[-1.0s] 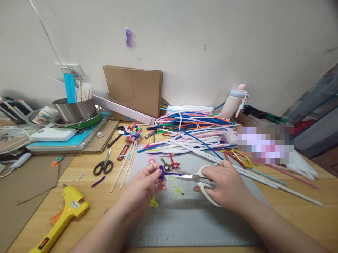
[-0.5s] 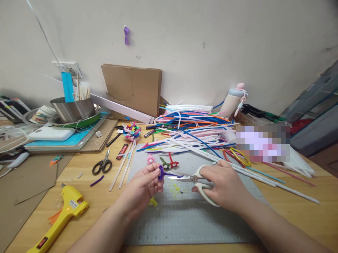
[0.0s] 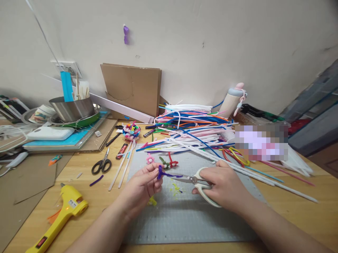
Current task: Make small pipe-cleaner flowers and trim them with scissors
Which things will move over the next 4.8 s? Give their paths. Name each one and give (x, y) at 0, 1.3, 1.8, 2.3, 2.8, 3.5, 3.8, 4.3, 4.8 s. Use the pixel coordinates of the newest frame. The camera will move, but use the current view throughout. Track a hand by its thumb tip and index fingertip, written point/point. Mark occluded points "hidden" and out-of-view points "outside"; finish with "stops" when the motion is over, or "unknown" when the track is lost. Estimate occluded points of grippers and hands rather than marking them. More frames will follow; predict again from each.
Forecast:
right hand: (196, 183)/(208, 186) (196, 186)/(207, 188) (194, 189)/(207, 190) (193, 191)/(207, 190) (194, 190)/(206, 190) (195, 182)/(205, 180) (193, 185)/(203, 181) (194, 184)/(204, 184) (195, 183)/(207, 186)

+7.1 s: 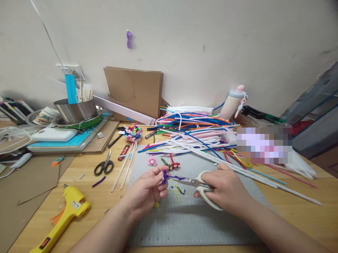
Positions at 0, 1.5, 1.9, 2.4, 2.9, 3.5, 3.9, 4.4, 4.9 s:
white-handled scissors: (196, 183) (197, 183) (200, 177) (199, 179) (198, 185) (198, 188) (198, 190) (199, 189) (200, 181)
right hand: (198, 187)/(210, 191) (199, 188)/(212, 192) (199, 184)/(210, 186) (199, 188)/(209, 186) (199, 202)/(212, 194) (200, 208)/(212, 198) (200, 207)/(211, 199) (199, 207)/(211, 199) (199, 196)/(212, 192)

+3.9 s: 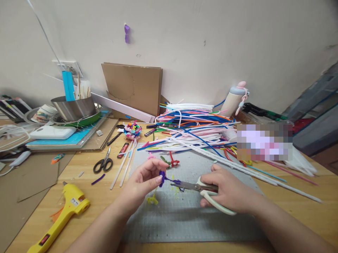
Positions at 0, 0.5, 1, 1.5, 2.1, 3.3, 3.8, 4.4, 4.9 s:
white-handled scissors: (198, 187) (198, 187) (199, 178) (199, 172) (197, 176) (196, 181) (197, 181) (196, 183) (194, 184)
purple pipe-cleaner flower: (163, 178) (161, 177) (159, 173) (160, 172) (161, 173) (162, 177) (160, 176) (142, 181) (143, 182)
left hand: (163, 178)/(166, 168) (161, 176)/(164, 166) (159, 171)/(163, 164) (160, 168)/(163, 165) (161, 171)/(164, 168) (163, 174)/(165, 172) (161, 173)/(163, 170) (147, 181)/(145, 179) (153, 159)/(154, 162)
right hand: (199, 205)/(211, 197) (198, 204)/(210, 196) (198, 193)/(211, 190) (201, 178)/(208, 176) (200, 180)/(209, 180) (196, 189)/(209, 188) (196, 191)/(210, 191) (198, 197)/(206, 188) (196, 197)/(204, 188)

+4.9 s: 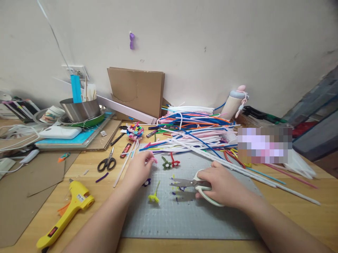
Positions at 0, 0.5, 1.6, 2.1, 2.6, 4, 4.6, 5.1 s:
white-handled scissors: (194, 183) (196, 176) (198, 176) (196, 177) (194, 180) (195, 182) (197, 177) (194, 178)
pink pipe-cleaner flower: (153, 160) (167, 167) (177, 183) (165, 167) (165, 171) (164, 170) (162, 168) (164, 170)
left hand: (155, 159)/(156, 161) (164, 169)/(167, 172) (180, 188)/(181, 189) (165, 173)/(167, 170) (167, 175)/(166, 170) (166, 174)/(166, 167) (164, 170)/(164, 169) (165, 171)/(166, 170)
right hand: (195, 196)/(203, 187) (195, 183)/(206, 182) (184, 193)/(190, 190) (199, 183)/(203, 178) (195, 186)/(200, 183) (194, 189)/(206, 188) (198, 182)/(206, 181) (198, 181)/(204, 181)

